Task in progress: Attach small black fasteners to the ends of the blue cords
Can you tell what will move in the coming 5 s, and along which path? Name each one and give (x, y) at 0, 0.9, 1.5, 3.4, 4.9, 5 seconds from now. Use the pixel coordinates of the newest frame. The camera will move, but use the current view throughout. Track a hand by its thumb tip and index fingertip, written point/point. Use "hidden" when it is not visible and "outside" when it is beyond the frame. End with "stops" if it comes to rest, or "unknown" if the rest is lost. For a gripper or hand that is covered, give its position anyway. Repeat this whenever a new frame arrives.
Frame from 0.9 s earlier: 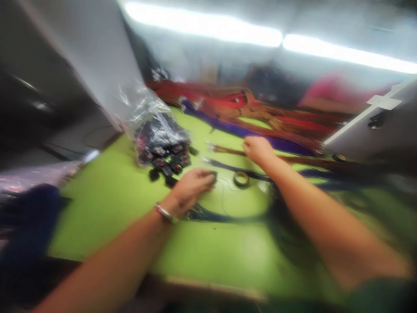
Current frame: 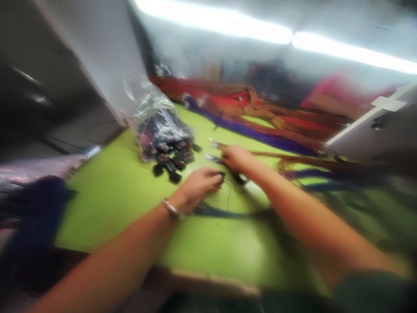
thin brown cord: (238, 155) (241, 182) (240, 183) hidden hidden hidden
left hand: (224, 177)/(222, 176) (228, 178)/(229, 178) (230, 182)/(228, 180) (205, 156)/(206, 157) (193, 157)/(197, 150) (200, 162)/(201, 153)
right hand: (224, 159)/(225, 161) (236, 178)/(233, 181) (233, 179)/(233, 184) (365, 205)/(352, 197) (208, 202)/(209, 208) (209, 198)/(210, 203)

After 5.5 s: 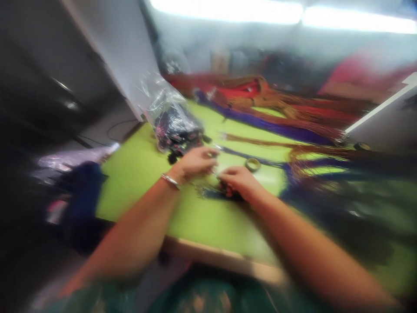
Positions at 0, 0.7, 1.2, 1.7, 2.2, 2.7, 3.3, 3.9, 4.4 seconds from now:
small black fastener: (214, 155) (218, 155) (223, 164) (223, 162) (224, 164) (223, 163) (224, 164) (225, 164) (226, 169)
thin dark blue cord: (223, 181) (232, 174) (236, 174) (234, 174) (235, 174) (234, 174) (235, 174) (235, 174) (234, 179)
left hand: (220, 162)/(220, 155) (218, 158)/(221, 151) (224, 164)/(229, 160) (223, 166)/(226, 160) (223, 166)/(227, 161) (223, 166)/(228, 161) (224, 168)/(228, 162) (229, 166)/(229, 161) (229, 172)/(228, 167)
right hand: (217, 177)/(221, 180) (229, 169)/(230, 172) (230, 170)/(230, 176) (232, 172)/(234, 178) (233, 172)/(234, 178) (232, 173)/(234, 178) (232, 172)/(235, 178) (231, 171)/(232, 174) (229, 175)/(231, 180)

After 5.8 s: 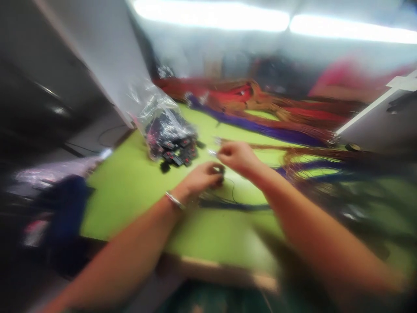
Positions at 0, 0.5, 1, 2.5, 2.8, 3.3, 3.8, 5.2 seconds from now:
small black fastener: (221, 171) (228, 174) (227, 175) (223, 170) (224, 170) (222, 170) (222, 169) (231, 176)
thin dark blue cord: (225, 199) (235, 197) (233, 197) (237, 193) (237, 192) (234, 191) (235, 191) hidden
thin blue cord: (225, 156) (242, 180) (241, 181) (244, 182) (246, 183) (244, 185) (244, 184) hidden
thin brown cord: hidden hidden hidden hidden hidden (257, 146) (233, 145) (244, 177)
right hand: (223, 158)/(219, 162) (236, 176)/(235, 182) (238, 179)/(238, 185) (244, 156)/(239, 158) (247, 146)/(245, 146) (255, 146)/(254, 145) (227, 150)/(227, 155) (237, 176)/(236, 181)

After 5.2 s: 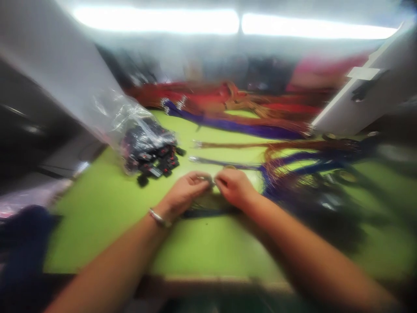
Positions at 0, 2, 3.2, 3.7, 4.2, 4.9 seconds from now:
small black fastener: hidden hidden (179, 171) (185, 175) (196, 174) (199, 180)
thin dark blue cord: hidden hidden (200, 204) (204, 203) (206, 200) (211, 192)
left hand: (211, 184)/(210, 177) (175, 157)/(179, 157) (183, 175)/(180, 172) (190, 179)/(191, 176) (198, 177)/(202, 168) (201, 184)/(203, 174)
right hand: (217, 181)/(217, 186) (261, 205)/(256, 195) (205, 186)/(206, 191) (214, 182)/(213, 186) (215, 181)/(215, 188) (212, 186)/(216, 194)

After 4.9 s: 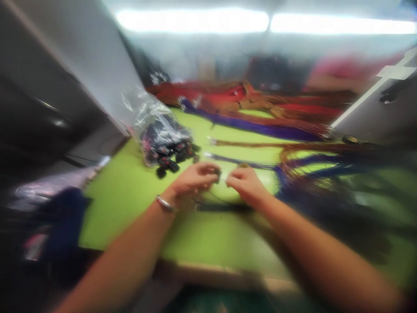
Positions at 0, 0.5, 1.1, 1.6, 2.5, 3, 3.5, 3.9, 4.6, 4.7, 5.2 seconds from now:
small black fastener: (216, 175) (221, 177) (211, 173) (214, 176) (221, 175) (222, 177) (224, 179) (227, 182) (219, 173) stops
thin dark blue cord: (228, 187) (230, 187) (221, 199) (222, 200) hidden hidden hidden hidden (222, 197) (222, 198) (225, 200)
thin blue cord: hidden hidden (233, 159) (232, 161) (238, 187) (239, 190) (240, 189) (241, 190) (237, 187) stops
left hand: (218, 178)/(220, 169) (223, 177)/(222, 174) (216, 174)/(216, 170) (218, 175)/(219, 172) (224, 176)/(225, 168) (225, 178)/(225, 173) (227, 180)/(226, 175) (230, 185)/(228, 178) (222, 173)/(222, 169) stops
right hand: (229, 181)/(232, 189) (224, 181)/(231, 188) (225, 158)/(228, 164) (227, 152)/(226, 155) (232, 178)/(233, 185) (234, 181)/(235, 186) (234, 181)/(234, 186) (233, 184)/(233, 190) (240, 144)/(241, 144) (242, 142)/(243, 143) (245, 140)/(242, 142)

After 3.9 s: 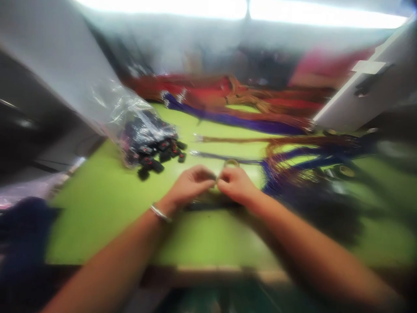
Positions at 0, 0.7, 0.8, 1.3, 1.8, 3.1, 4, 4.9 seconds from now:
small black fastener: (214, 180) (205, 171) (205, 171) (205, 171) (204, 170) (206, 171) (210, 175) (213, 174)
thin brown cord: hidden hidden (235, 139) (235, 131) (227, 160) (224, 168) (223, 174) (226, 174)
left hand: (216, 182)/(215, 176) (207, 170)/(208, 166) (207, 170)/(207, 166) (208, 171)/(208, 167) (207, 169)/(205, 158) (207, 170)/(208, 163) (212, 176)/(212, 171) (213, 176)/(212, 171)
right hand: (221, 182)/(221, 187) (228, 140)/(229, 140) (230, 138)/(230, 139) (232, 136)/(229, 137) (225, 160)/(227, 168) (217, 168)/(215, 170) (216, 173)/(217, 178) (217, 174)/(217, 179)

